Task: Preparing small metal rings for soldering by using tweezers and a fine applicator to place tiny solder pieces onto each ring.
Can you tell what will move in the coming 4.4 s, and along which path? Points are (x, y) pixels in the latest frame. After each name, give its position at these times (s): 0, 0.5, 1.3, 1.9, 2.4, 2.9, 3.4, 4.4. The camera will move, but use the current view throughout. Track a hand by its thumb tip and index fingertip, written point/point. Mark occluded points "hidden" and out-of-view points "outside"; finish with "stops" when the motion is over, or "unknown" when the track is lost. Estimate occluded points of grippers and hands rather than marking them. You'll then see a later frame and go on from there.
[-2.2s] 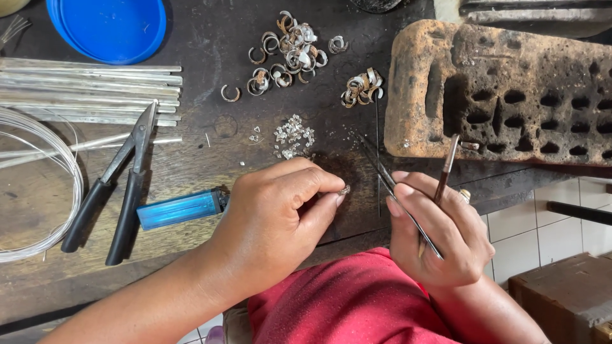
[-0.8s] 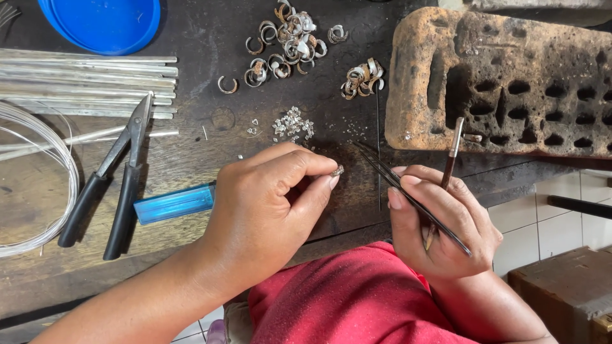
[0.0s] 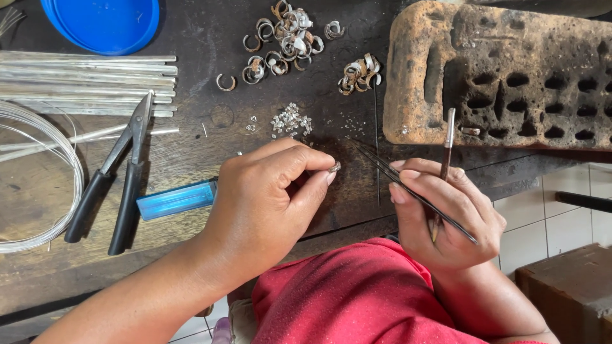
metal tweezers: (419, 196) (415, 190) (427, 199) (431, 198) (433, 198) (431, 200) (432, 201) (418, 186)
fine brown applicator brush: (445, 172) (442, 168) (454, 175) (456, 173) (458, 173) (456, 174) (456, 174) (446, 167)
right hand: (400, 180)/(407, 176) (399, 176)/(406, 171) (412, 188)/(418, 181) (414, 201)/(426, 186) (416, 201)/(426, 186) (414, 202)/(424, 189) (414, 203)/(426, 190) (405, 173)/(412, 169)

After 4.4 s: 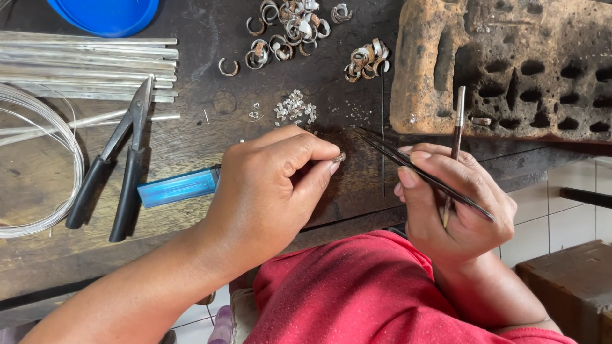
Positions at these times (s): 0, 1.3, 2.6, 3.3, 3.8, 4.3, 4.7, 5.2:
metal tweezers: (425, 175) (436, 196) (456, 199) (390, 168) (384, 159) (387, 163) (386, 160) (378, 170)
fine brown applicator brush: (454, 155) (465, 167) (489, 167) (412, 142) (408, 136) (410, 139) (406, 135) (393, 142)
small silver ring: (339, 157) (340, 158) (337, 150) (295, 118) (291, 115) stops
left hand: (333, 160)/(338, 159) (334, 160)/(341, 157) (331, 154)/(334, 147) (289, 122)/(293, 115) (285, 120)/(288, 113) (285, 119)/(288, 115) (285, 120)/(288, 115) (283, 118)/(283, 114)
right hand: (412, 161)/(419, 157) (423, 195)/(429, 188) (440, 199)/(453, 186) (366, 160)/(382, 148) (364, 151)/(376, 143) (366, 155)/(378, 145) (360, 152)/(373, 142) (347, 163)/(360, 152)

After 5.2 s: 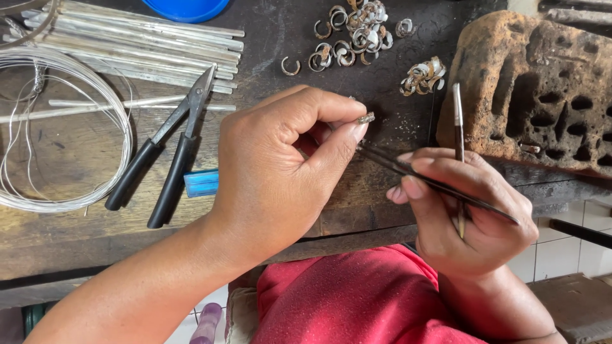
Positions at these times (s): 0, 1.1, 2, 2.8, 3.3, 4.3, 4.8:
metal tweezers: (439, 184) (428, 181) (522, 243) (495, 226) (494, 226) stops
fine brown applicator brush: (460, 159) (445, 152) (560, 213) (528, 202) (525, 201) stops
small silver ring: (366, 118) (363, 114) (407, 187) (401, 181) stops
left hand: (359, 123)/(363, 119) (356, 119)/(360, 116) (401, 184)/(404, 185) (396, 182)/(398, 186) stops
right hand: (407, 174)/(421, 165) (394, 168)/(409, 158) (508, 241)/(514, 230) (482, 226)/(488, 216) (480, 227)/(484, 216) (473, 228)/(482, 217) (469, 225)/(482, 216)

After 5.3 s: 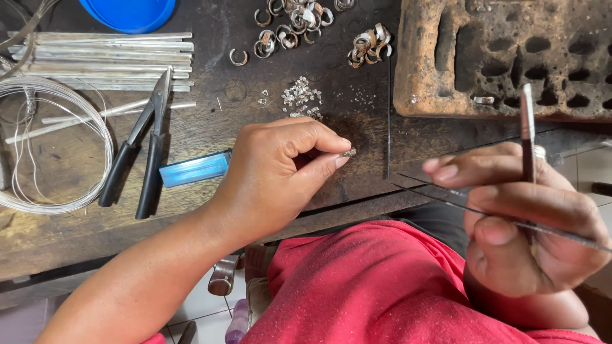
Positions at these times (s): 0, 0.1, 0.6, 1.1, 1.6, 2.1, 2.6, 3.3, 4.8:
metal tweezers: (503, 216) (506, 231) (475, 230) (396, 189) (377, 184) (375, 183) (563, 157) (574, 118) (555, 113)
fine brown applicator brush: (529, 167) (515, 180) (458, 179) (409, 152) (393, 145) (398, 131) (603, 106) (610, 75) (592, 71)
small silver ring: (348, 153) (350, 156) (348, 162) (349, 167) (349, 170) (364, 162) (549, 132) (568, 93) (552, 91)
left hand: (346, 157)/(349, 152) (348, 159)/(350, 153) (346, 159)/(350, 157) (351, 166)/(353, 161) (348, 168)/(353, 165) (353, 173)/(361, 145) (365, 176)/(369, 163) (401, 183)/(399, 175) (399, 184)/(394, 174)
right hand: (497, 228)/(480, 193) (489, 236)/(466, 205) (440, 224)/(413, 193) (383, 172)/(369, 167) (382, 169)/(360, 162) (392, 165)/(369, 166) (565, 137)/(551, 134) (588, 97)/(568, 98) (563, 97)/(554, 95)

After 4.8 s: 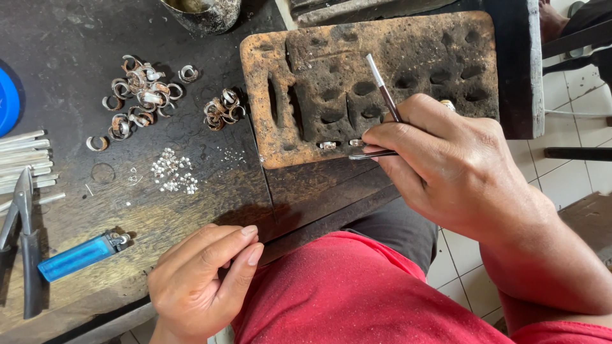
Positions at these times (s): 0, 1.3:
fine brown applicator brush: (395, 115) (187, 276)
small silver ring: (357, 142) (306, 178)
left hand: (258, 242)/(250, 233) (75, 198)/(79, 194)
right hand: (381, 139)/(372, 138) (206, 305)/(179, 276)

